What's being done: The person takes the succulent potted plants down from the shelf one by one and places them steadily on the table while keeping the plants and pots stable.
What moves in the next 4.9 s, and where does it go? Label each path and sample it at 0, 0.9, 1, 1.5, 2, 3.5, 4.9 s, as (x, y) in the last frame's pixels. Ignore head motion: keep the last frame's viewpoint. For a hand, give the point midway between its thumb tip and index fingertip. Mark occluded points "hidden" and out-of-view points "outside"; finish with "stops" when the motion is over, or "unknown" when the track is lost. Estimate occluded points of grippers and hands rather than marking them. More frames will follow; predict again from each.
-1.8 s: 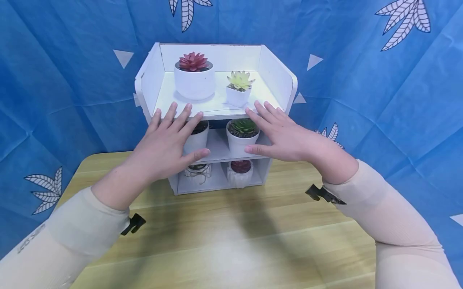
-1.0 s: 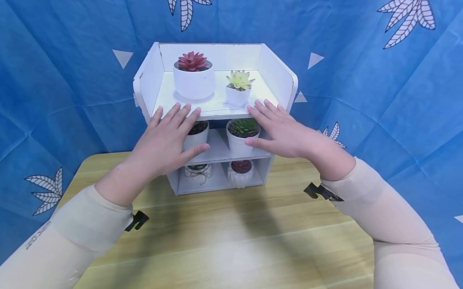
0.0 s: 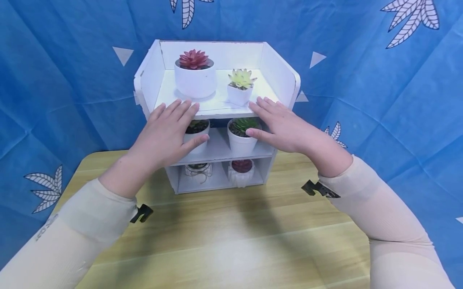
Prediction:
left hand: (199, 121) (195, 112) stops

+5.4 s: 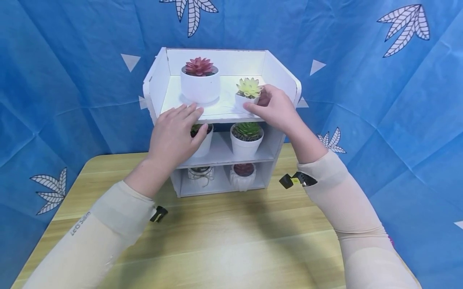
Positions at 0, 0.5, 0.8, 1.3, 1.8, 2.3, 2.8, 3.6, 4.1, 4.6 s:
light green succulent in small white pot: (247, 96) (250, 98) (252, 98) (257, 101) (266, 104) (276, 105) (288, 103) (309, 103) (315, 104) (315, 107)
right hand: (247, 101) (250, 103) (251, 103) (255, 105) (264, 109) (274, 109) (285, 105) (305, 105) (312, 106) (313, 108)

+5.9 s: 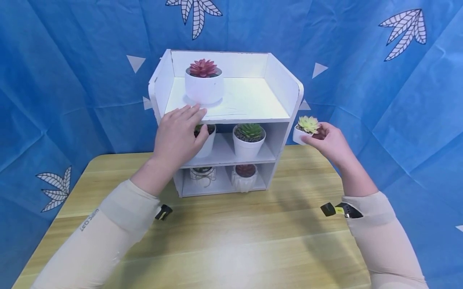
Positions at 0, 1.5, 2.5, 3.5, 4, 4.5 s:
light green succulent in small white pot: (305, 131) (292, 150) (286, 160) (282, 168) (280, 171) (279, 172)
right hand: (303, 132) (291, 152) (285, 162) (280, 170) (279, 172) (277, 174)

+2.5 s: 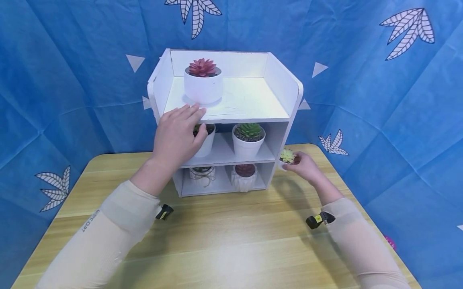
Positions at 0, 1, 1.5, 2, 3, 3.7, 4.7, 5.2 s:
light green succulent in small white pot: (286, 160) (282, 168) (280, 171) stops
right hand: (285, 162) (280, 171) (278, 172) (277, 174) stops

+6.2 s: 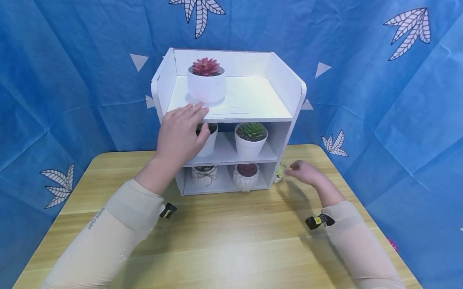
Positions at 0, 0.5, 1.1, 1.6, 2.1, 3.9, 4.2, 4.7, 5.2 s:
right hand: (286, 169) (286, 167) (288, 163) (288, 158) (289, 153) (286, 122) (282, 116) (273, 111) (265, 109)

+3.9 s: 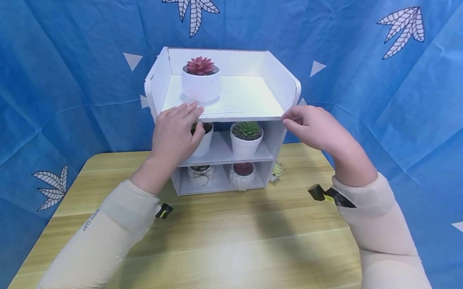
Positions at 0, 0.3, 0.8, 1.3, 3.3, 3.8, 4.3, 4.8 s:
right hand: (281, 121) (277, 116) (268, 110) (260, 108) (247, 105) stops

